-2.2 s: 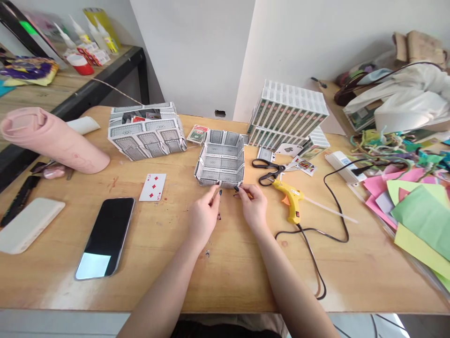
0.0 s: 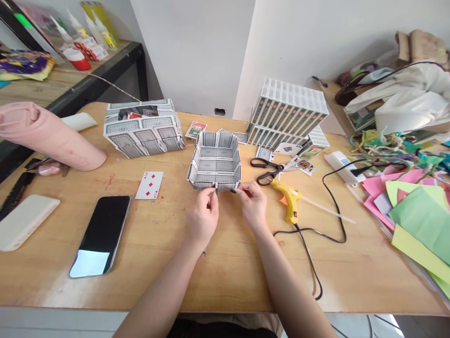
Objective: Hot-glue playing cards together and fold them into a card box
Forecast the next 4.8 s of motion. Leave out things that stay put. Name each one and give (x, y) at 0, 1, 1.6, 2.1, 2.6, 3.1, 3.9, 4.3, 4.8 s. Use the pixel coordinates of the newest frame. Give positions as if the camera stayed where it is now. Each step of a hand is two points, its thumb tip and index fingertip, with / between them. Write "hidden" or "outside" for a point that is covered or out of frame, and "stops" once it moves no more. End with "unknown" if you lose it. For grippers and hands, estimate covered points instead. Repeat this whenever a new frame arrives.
open playing-card box tray: (215, 161) (218, 160) (221, 161) (225, 162) (225, 162) (225, 160) (223, 160) stops
left hand: (215, 195)/(215, 191) (221, 197)/(207, 186) (224, 197)/(207, 186) (221, 199)/(207, 185) (220, 199)/(206, 182) (223, 195)/(207, 182) (215, 194)/(199, 178) (210, 191)/(199, 167) (193, 158)/(193, 150)
right hand: (236, 189)/(237, 192) (235, 188)/(228, 198) (231, 197)/(228, 206) (236, 192)/(226, 190) (233, 195)/(226, 196) (222, 187)/(222, 198) (227, 187)/(218, 183) (230, 183)/(230, 191) (213, 201)/(224, 220)

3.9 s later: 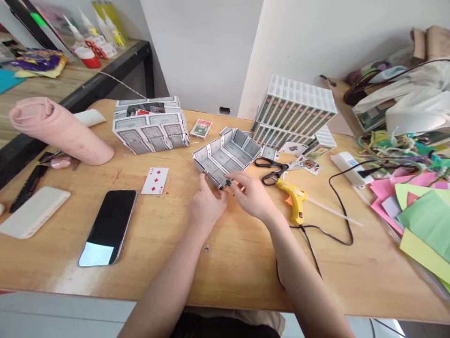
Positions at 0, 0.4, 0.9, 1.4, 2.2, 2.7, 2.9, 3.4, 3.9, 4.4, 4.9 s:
left hand: (219, 191)/(203, 175) (214, 188)/(204, 164) (198, 155)/(198, 147) (204, 161)/(201, 151) (204, 161)/(201, 152) (204, 160)/(201, 151) (215, 165)/(201, 150) (218, 173)/(202, 149) (217, 173)/(201, 149) (194, 176)/(192, 166) (218, 189)/(208, 174)
right hand: (231, 184)/(222, 180) (234, 180)/(234, 189) (217, 197)/(228, 217) (217, 207)/(228, 219) (217, 195)/(230, 211) (210, 202)/(221, 211) (210, 205)/(218, 211) (208, 205)/(215, 209) (209, 202)/(217, 208) (219, 197)/(232, 203) (223, 195)/(233, 207)

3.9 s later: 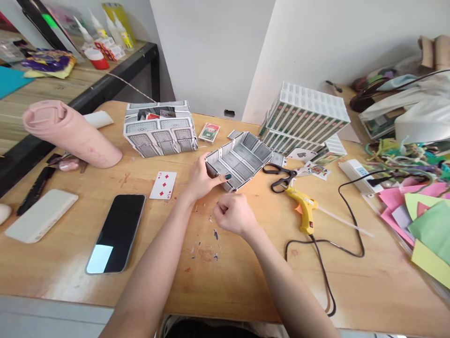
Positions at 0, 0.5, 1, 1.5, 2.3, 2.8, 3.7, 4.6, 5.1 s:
left hand: (227, 179)/(211, 153) (204, 181)/(202, 171) (228, 194)/(218, 180) (229, 195)/(218, 178) (230, 193)/(218, 177) stops
right hand: (219, 209)/(228, 215) (231, 204)/(245, 211) (235, 202)/(245, 215) (234, 203)/(245, 216) (237, 190)/(229, 188) (241, 192)/(231, 196) (236, 193)/(231, 196) stops

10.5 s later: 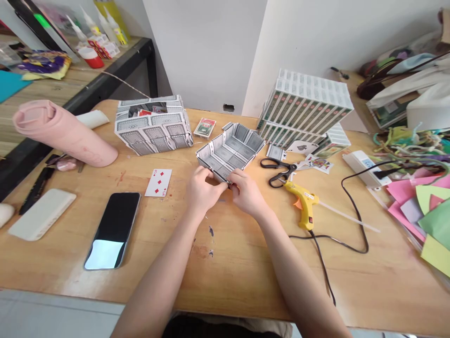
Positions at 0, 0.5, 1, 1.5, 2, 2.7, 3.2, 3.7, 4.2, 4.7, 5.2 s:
yellow hot glue gun: (304, 199) (304, 199) (304, 199) (304, 199) (304, 199) (304, 199) (303, 197) (303, 198) (312, 193) (296, 194) (291, 193)
left hand: (221, 183)/(215, 184) (221, 186)/(214, 184) (220, 188)/(214, 182) (219, 187)/(214, 183) (219, 185)/(215, 184) (222, 184)/(216, 185) (224, 184)/(217, 183) (226, 184)/(219, 181) (227, 182)/(220, 180) (227, 185)/(220, 181) (233, 181)/(221, 182)
right hand: (235, 187)/(230, 191) (234, 188)/(228, 191) (234, 188)/(230, 190) (234, 188)/(229, 190) (234, 187)/(228, 189) (259, 187)/(254, 172) (298, 202)/(309, 209) (296, 200)/(303, 210) (294, 196)/(296, 195) (281, 198)/(283, 197) (277, 198)/(279, 199)

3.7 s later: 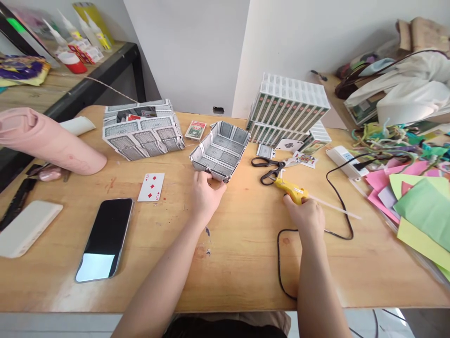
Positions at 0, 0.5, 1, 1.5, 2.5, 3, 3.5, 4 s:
open playing-card box tray: (221, 150) (221, 150) (223, 150) (223, 149) (224, 149) (224, 149) (219, 151) (221, 164)
yellow hot glue gun: (293, 192) (300, 187) (285, 189) (281, 189) (280, 190) (277, 189) (278, 191) (306, 181)
right hand: (287, 196)/(294, 204) (284, 191)/(286, 190) (272, 194)/(274, 193) (268, 194)/(271, 196) (267, 193)/(268, 197) (266, 194)/(266, 195) (266, 195)/(266, 196) (288, 184)/(283, 176)

